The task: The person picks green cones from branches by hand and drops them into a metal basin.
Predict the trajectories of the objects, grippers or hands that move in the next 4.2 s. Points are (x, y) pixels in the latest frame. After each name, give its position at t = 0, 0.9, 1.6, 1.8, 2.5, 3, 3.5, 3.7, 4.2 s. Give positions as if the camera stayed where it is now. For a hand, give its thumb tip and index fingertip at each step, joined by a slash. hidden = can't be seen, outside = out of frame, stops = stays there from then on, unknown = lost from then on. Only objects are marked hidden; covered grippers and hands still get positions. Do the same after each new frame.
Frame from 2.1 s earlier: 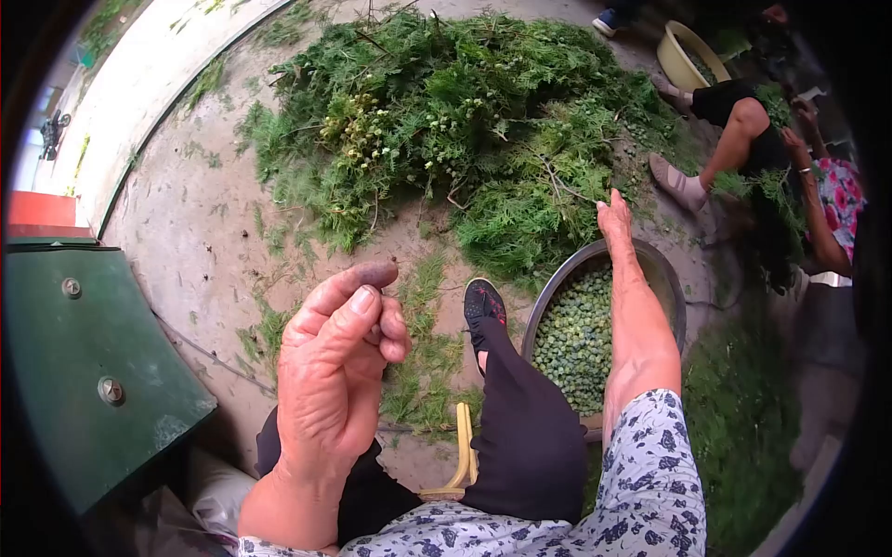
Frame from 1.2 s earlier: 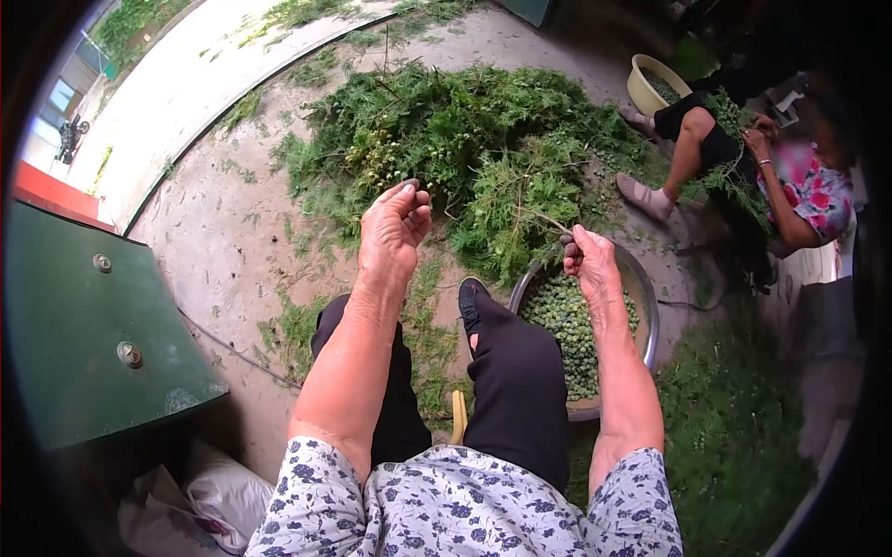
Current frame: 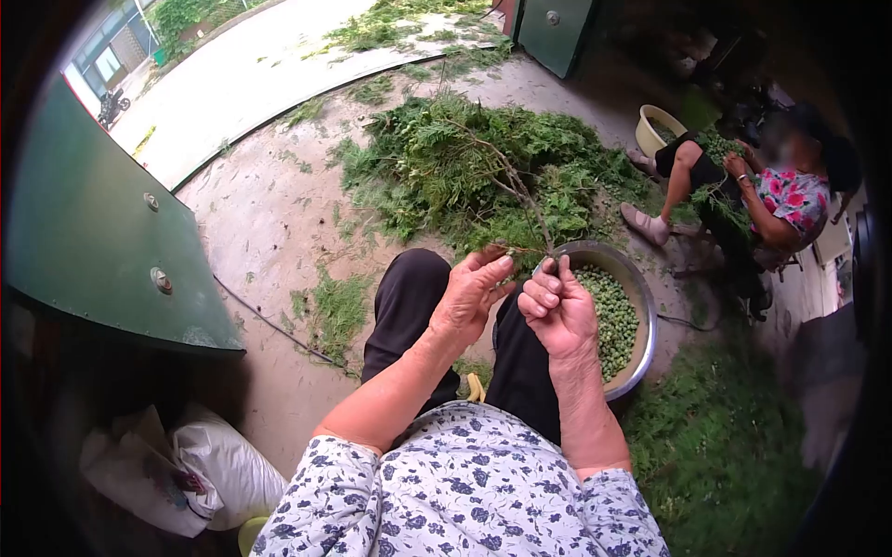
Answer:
leafy cypress branch with green cones: (481, 174) (482, 262) (487, 328) (488, 318) (478, 319) (476, 313) (477, 312) (476, 313) (476, 324)
left hand: (505, 261)/(510, 252) (482, 294)/(477, 271) (482, 318)/(484, 319) (481, 307)/(486, 313) (476, 304)/(479, 308) (458, 281)/(472, 296) (473, 304)/(471, 312) (469, 304)/(465, 312) (480, 314)/(477, 324)
right hand: (571, 255)/(553, 265) (483, 315)/(469, 337) (493, 309)/(487, 305) (511, 295)/(506, 290) (501, 305)/(500, 295) (487, 321)/(487, 309) (482, 323)/(481, 309) (492, 317)/(486, 303) (482, 307)/(480, 299)

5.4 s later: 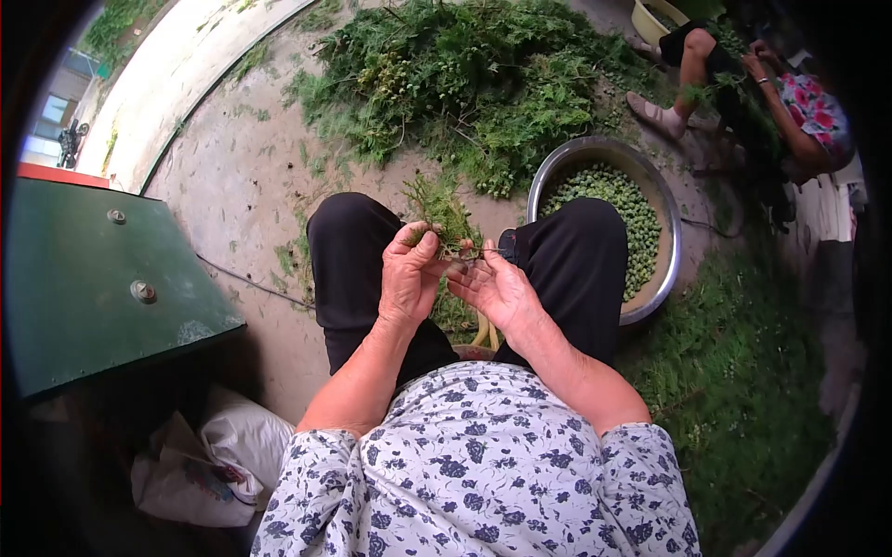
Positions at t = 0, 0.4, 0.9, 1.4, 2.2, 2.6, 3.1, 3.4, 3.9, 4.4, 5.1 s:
leafy cypress branch with green cones: (449, 234) (486, 195) (466, 182) (452, 196) (458, 223) (447, 250) (456, 262) (467, 262) (464, 265) (462, 262) (452, 264)
left hand: (430, 234)/(432, 227) (442, 232)/(447, 227) (439, 178)/(434, 177) (454, 200)/(452, 182) (491, 246)/(491, 214) (471, 276)/(471, 246) (473, 269)/(471, 248) (481, 267)/(473, 245) (485, 262)/(485, 254) (475, 253)/(476, 240) (464, 262)/(460, 240)
right hand: (482, 249)/(466, 260) (492, 229)/(495, 229) (470, 256)/(474, 244) (480, 278)/(484, 290) (491, 227)/(486, 216) (482, 261)/(476, 254) (521, 244)/(516, 238) (633, 211)/(636, 196) (487, 251)/(491, 233) (512, 229)/(506, 222) (634, 206)/(639, 190)

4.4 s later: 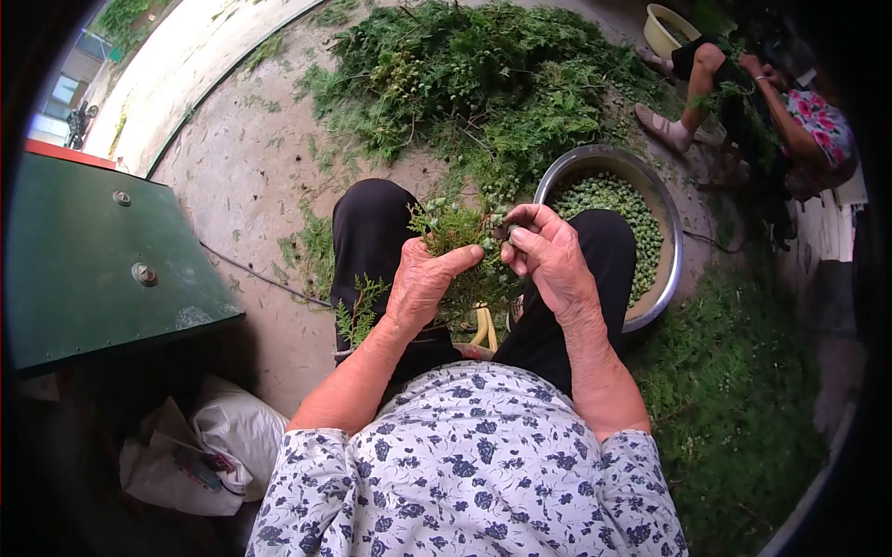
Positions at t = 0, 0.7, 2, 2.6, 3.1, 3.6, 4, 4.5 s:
leafy cypress branch with green cones: (467, 256) (457, 259) (451, 260) (446, 262) (448, 263) (451, 267) stops
left hand: (480, 248)/(481, 236) (469, 256)/(466, 235) (453, 237)/(457, 253) (458, 239)/(464, 238) (468, 246)/(472, 244) (473, 252)/(472, 251) (469, 252)/(473, 252) (464, 243)/(471, 244)
right hand: (518, 227)/(512, 219) (637, 211)/(643, 196) (482, 230)/(477, 211) (475, 232)/(473, 229) (479, 228)/(475, 220) (481, 225)/(476, 229) (474, 237)/(472, 235) (655, 213)/(653, 195)

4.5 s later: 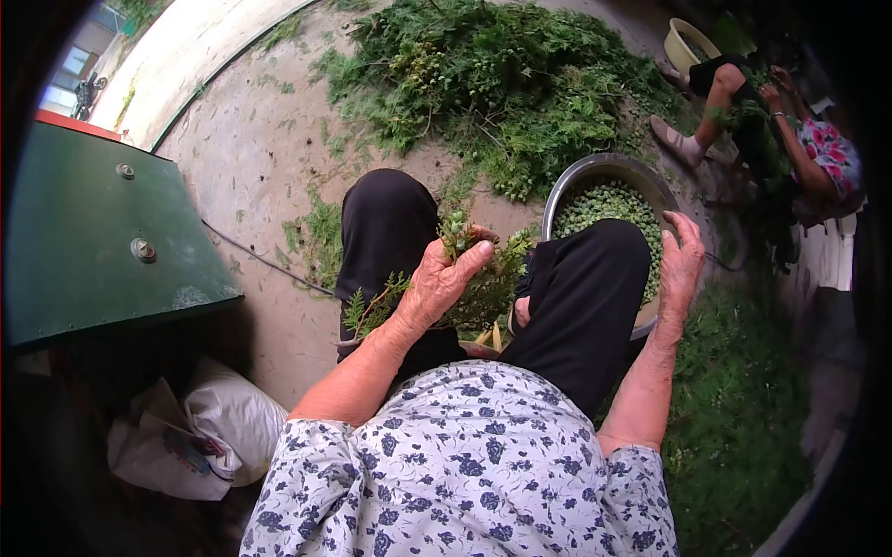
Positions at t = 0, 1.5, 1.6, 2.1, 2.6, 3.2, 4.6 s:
right hand: (671, 229)/(671, 211) (505, 249)/(498, 243) (488, 252)/(486, 238) (485, 252)/(485, 246) (495, 244)/(497, 243) (540, 217)/(538, 212) (514, 231)/(508, 226)

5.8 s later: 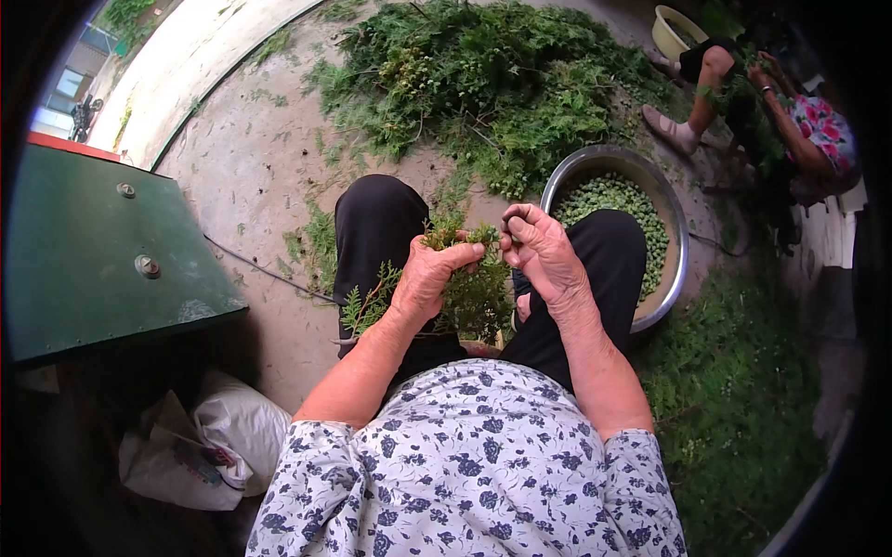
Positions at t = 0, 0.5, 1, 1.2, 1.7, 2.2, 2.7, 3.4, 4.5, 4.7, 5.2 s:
left hand: (480, 246)/(474, 242) (490, 252)/(477, 239) (488, 252)/(482, 246) (492, 255)/(486, 250) (484, 254)/(477, 246) (484, 255)/(482, 250) (483, 258)/(480, 255) (490, 265)/(487, 263) (486, 258)/(484, 242) (488, 253)/(485, 246) (462, 248)/(460, 234)
right hand: (521, 219)/(514, 212) (501, 223)/(494, 235) (495, 232)/(493, 229) (503, 222)/(501, 225) (497, 234)/(487, 230) (518, 226)/(523, 216) (687, 229)/(694, 216) (495, 253)/(498, 244) (502, 240)/(497, 230) (498, 241)/(497, 232) (673, 218)/(673, 203)

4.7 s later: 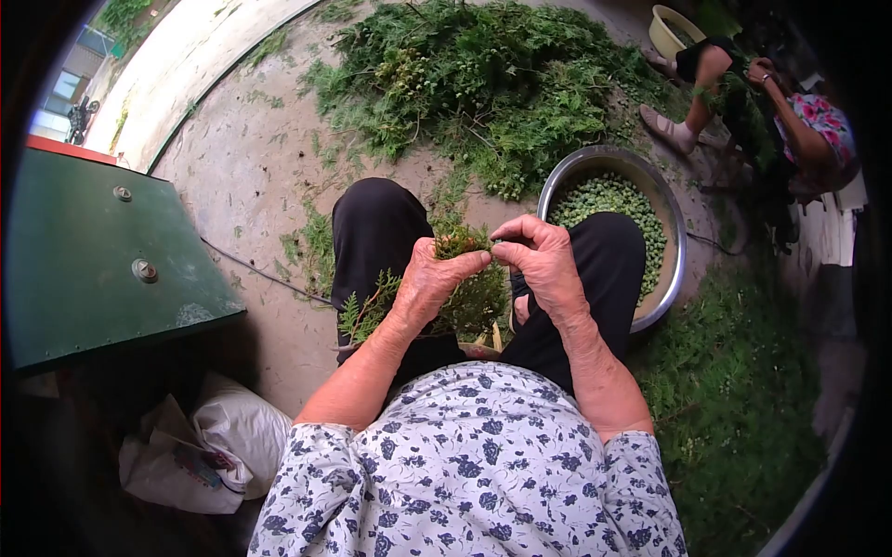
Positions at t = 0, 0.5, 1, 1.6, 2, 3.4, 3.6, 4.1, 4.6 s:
leafy cypress branch with green cones: (463, 274) (454, 269) (468, 273) (462, 270) (465, 266) (484, 200) (502, 196) (515, 191) (512, 194)
left hand: (486, 258)/(484, 251) (461, 253)/(458, 238) (470, 257)/(467, 229) (469, 250)/(462, 222) (482, 250)/(470, 218) (409, 163)/(419, 147) (441, 158)/(445, 153) (475, 217)/(468, 200) (522, 219)/(523, 221)
right hand: (497, 245)/(496, 236) (671, 220)/(672, 205) (605, 202)/(603, 197) (495, 247)/(485, 226) (511, 258)/(499, 221) (516, 250)/(511, 260) (527, 239)/(537, 251) (536, 240)/(540, 243) (525, 247)/(519, 248)

